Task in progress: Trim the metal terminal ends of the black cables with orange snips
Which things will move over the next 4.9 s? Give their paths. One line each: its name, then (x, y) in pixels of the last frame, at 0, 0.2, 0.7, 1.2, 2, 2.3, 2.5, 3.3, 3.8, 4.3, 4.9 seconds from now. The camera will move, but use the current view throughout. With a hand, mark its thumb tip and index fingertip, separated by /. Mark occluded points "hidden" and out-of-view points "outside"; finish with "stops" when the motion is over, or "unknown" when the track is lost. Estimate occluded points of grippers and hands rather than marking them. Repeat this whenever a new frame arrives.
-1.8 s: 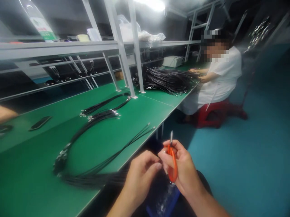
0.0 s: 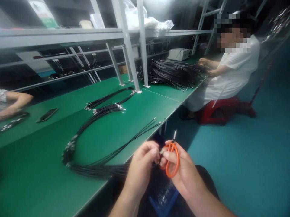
orange snips: (173, 157) (172, 157) (173, 155) (169, 153) (171, 151) (165, 156) (164, 157) (168, 175) (168, 173) (170, 171) (171, 174)
black cable with metal terminals: (126, 166) (126, 166) (125, 166) (120, 166) (121, 167) (120, 166) (120, 166) (117, 167) (121, 164) stops
left hand: (159, 149)/(159, 153) (162, 150)/(160, 153) (157, 149)/(157, 154) (149, 152)/(155, 147) (155, 152)/(154, 157) (156, 153)/(155, 157) (156, 154)/(156, 157) (150, 148)/(150, 149) (155, 151)/(156, 152) stops
right hand: (164, 151)/(168, 144) (164, 151)/(167, 144) (164, 149)/(168, 142) (162, 147)/(166, 141) (161, 144)/(167, 137) (156, 147)/(159, 141) (156, 150)/(158, 144) (152, 173)/(154, 168) (151, 164)/(155, 162) (156, 161)/(158, 163) (154, 168)/(158, 165)

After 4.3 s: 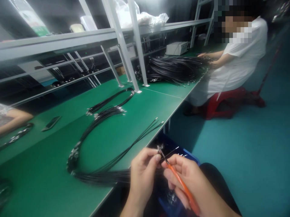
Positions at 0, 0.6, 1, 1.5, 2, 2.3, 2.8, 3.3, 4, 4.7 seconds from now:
orange snips: (177, 177) (178, 180) (185, 175) (183, 162) (182, 165) (191, 178) (185, 175) (184, 174) (190, 161) (193, 157)
black cable with metal terminals: (125, 172) (125, 173) (127, 172) (132, 172) (131, 172) (124, 172) (123, 174) (124, 173) hidden hidden
black cable with metal terminals: (125, 150) (125, 150) (125, 150) (125, 150) (125, 150) (125, 150) (125, 150) (125, 150) (123, 155) (137, 172)
left hand: (159, 155)/(161, 158) (159, 156)/(161, 158) (160, 155)/(161, 157) (167, 158)/(167, 164) (166, 159)/(167, 165) (159, 155)/(159, 159) (162, 160)/(160, 164) (162, 160)/(160, 165) (143, 136)/(143, 136) (174, 154)/(171, 156)
right hand: (161, 167)/(163, 169) (160, 175)/(163, 171) (167, 169)/(172, 161) (168, 154)/(175, 145) (169, 154)/(174, 148) (176, 183)/(172, 164) (172, 179)/(166, 172) (168, 178)/(169, 172) (175, 154)/(175, 149) (178, 151)/(182, 140)

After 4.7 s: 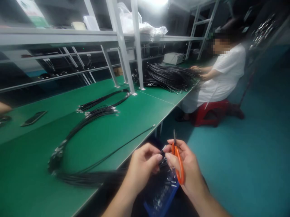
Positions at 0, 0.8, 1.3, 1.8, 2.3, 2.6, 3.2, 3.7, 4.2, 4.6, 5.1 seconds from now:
orange snips: (178, 158) (175, 160) (168, 164) (169, 163) (166, 161) (165, 159) (168, 159) (172, 165) (169, 166) (163, 165) (161, 183)
black cable with metal terminals: (125, 171) (122, 170) (119, 173) (113, 173) (110, 173) (105, 175) (107, 175) (108, 174) (110, 174) (109, 175) (102, 174)
left hand: (162, 155)/(159, 157) (159, 162)/(159, 167) (159, 159)/(157, 157) (152, 154)/(154, 158) (147, 153)/(148, 148) (145, 153)/(148, 154) (149, 158)/(152, 162) (151, 161)/(154, 163) (151, 160)/(149, 163) (152, 161)/(151, 163) (143, 154)/(142, 155)
right hand: (166, 152)/(170, 143) (161, 152)/(166, 145) (157, 156)/(161, 148) (157, 156)/(160, 149) (156, 153)/(158, 147) (155, 152)/(157, 146) (159, 149)/(162, 144) (157, 153)/(164, 147) (155, 154)/(159, 147) (155, 158)/(155, 153) (150, 182)/(149, 168)

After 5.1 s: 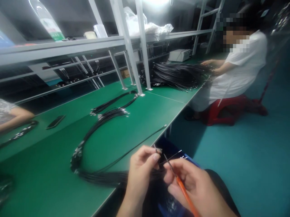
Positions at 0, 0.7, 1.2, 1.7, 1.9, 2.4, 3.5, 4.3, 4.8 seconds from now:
orange snips: (180, 184) (177, 181) (185, 179) (181, 183) (181, 182) (180, 181) (177, 159) (182, 159) (186, 170)
black cable with metal terminals: (124, 173) (129, 171) (129, 172) (127, 171) (128, 171) (130, 171) (133, 171) (132, 172) (127, 173)
left hand: (159, 154)/(158, 155) (165, 156)/(163, 158) (164, 156)/(162, 157) (161, 154)/(159, 155) (163, 155)/(161, 157) (164, 155)/(163, 158) (167, 157)/(167, 162) (167, 157)/(165, 162) (161, 155)/(160, 160)
right hand: (168, 183)/(166, 168) (160, 175)/(163, 170) (166, 173)/(169, 169) (168, 183)/(168, 176) (166, 180)/(166, 173) (162, 173)/(166, 169) (165, 155)/(171, 144) (168, 150)/(176, 143) (170, 169)/(172, 155)

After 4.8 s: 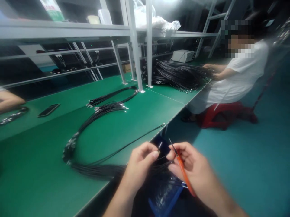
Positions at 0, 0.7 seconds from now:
right hand: (167, 166)/(169, 153) (171, 172)/(166, 169)

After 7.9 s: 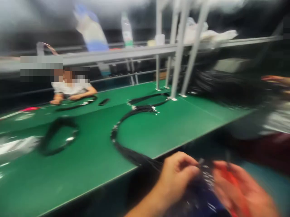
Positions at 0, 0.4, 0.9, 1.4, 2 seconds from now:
orange snips: (232, 183) (220, 170) (216, 167) (208, 167) (207, 169)
black cable with metal terminals: (159, 165) (164, 156) (164, 155) (164, 156) (160, 155)
left hand: (199, 171)/(202, 168) (199, 166)/(198, 167) (198, 166)/(200, 169) (198, 163)/(195, 160) (193, 159)/(194, 161)
right hand: (217, 182)/(220, 165) (206, 160)/(212, 153) (203, 155)/(210, 151) (199, 158)/(204, 154) (197, 160)/(202, 154)

